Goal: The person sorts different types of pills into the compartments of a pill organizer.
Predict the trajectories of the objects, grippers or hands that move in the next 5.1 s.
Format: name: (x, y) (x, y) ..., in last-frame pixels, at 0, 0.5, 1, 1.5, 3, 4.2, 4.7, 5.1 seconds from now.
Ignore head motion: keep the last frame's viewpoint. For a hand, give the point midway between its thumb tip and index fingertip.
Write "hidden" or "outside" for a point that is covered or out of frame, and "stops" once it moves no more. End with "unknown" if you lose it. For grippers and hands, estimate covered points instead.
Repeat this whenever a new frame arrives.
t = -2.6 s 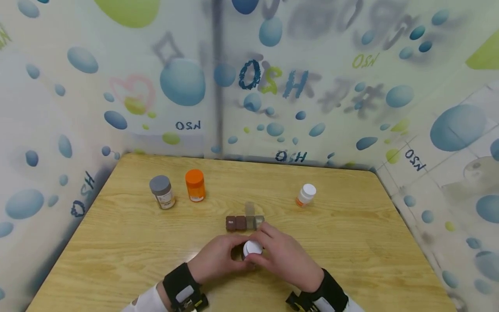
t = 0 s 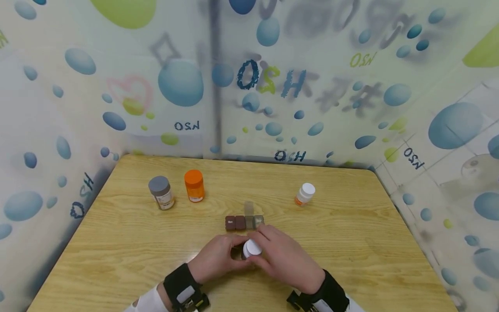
dark pill bottle with white neck: (247, 256) (248, 256) (251, 254) (251, 254) (268, 229) (261, 217) stops
white bottle cap: (253, 248) (256, 246) (299, 223) stops
left hand: (261, 253) (261, 255) (260, 255) (260, 255) (240, 222) stops
right hand: (253, 250) (259, 245) (301, 221) (306, 229) (270, 231) (269, 216) stops

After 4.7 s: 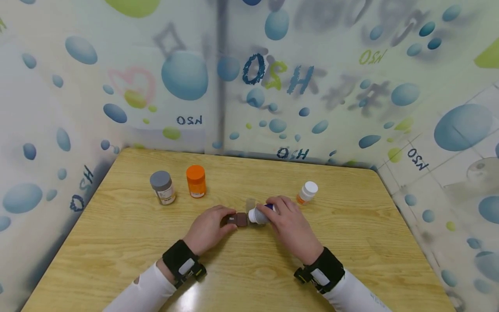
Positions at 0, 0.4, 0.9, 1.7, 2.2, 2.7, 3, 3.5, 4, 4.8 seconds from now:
dark pill bottle with white neck: (263, 215) (261, 216) (260, 218) (260, 218) (261, 219) (268, 219) (270, 219) (260, 245) (255, 248) (256, 249)
white bottle cap: (301, 225) (301, 225) (301, 225) (301, 225) (301, 225) (301, 225) (301, 225) (301, 225) (296, 227) (278, 236)
right hand: (270, 215) (270, 217) (268, 217) (269, 218) (270, 220) (278, 218) (279, 220) (264, 248) (291, 231) (283, 238)

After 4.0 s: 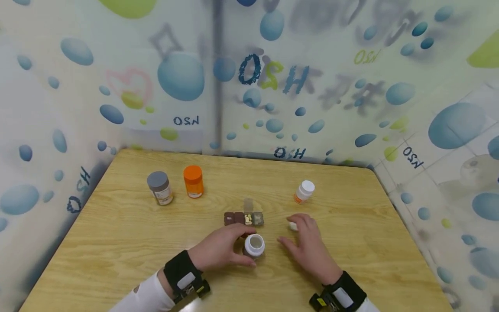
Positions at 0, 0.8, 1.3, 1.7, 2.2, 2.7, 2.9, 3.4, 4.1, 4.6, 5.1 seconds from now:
white bottle cap: (293, 225) (275, 235) (259, 242) (254, 247) (255, 245) stops
right hand: (288, 230) (280, 237) (263, 244) (258, 248) (260, 248) (260, 242) (261, 246) stops

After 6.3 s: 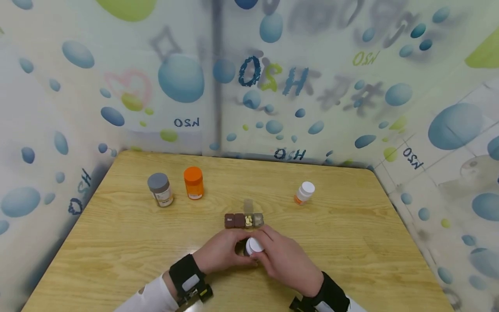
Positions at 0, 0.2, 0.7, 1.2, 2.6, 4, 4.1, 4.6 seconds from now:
dark pill bottle with white neck: (249, 250) (249, 251) (258, 244) (286, 192) stops
white bottle cap: (255, 244) (255, 245) (265, 236) (292, 186) stops
left hand: (264, 251) (264, 251) (265, 245) (246, 218) (241, 217) stops
right hand: (256, 247) (257, 247) (267, 235) (297, 186) (266, 201) (255, 220) (254, 220) (250, 221)

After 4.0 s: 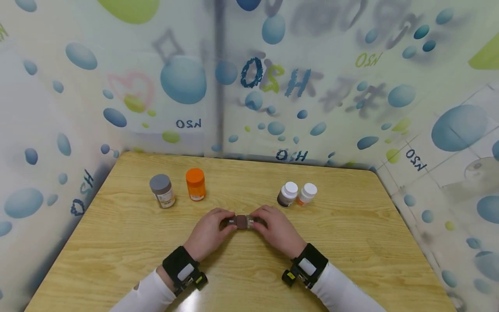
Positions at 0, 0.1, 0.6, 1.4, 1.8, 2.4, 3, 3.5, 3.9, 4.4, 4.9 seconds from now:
left hand: (242, 221) (242, 221) (242, 221) (242, 221) (242, 222) (243, 222) (243, 222) (241, 220) (221, 206) (201, 189) (206, 189)
right hand: (257, 221) (256, 221) (252, 222) (246, 221) (249, 216) (250, 214) (267, 214) (263, 226) stops

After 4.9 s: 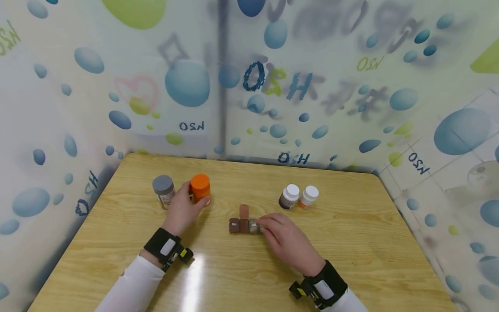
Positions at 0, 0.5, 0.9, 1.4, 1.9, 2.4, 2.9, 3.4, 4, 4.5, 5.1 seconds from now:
orange pill bottle: (200, 189) (226, 206) (252, 244) (257, 250) stops
left hand: (208, 191) (234, 209) (260, 246) (265, 256) stops
right hand: (265, 227) (272, 224) (275, 221) (260, 250) (257, 251) (259, 251) (259, 249) stops

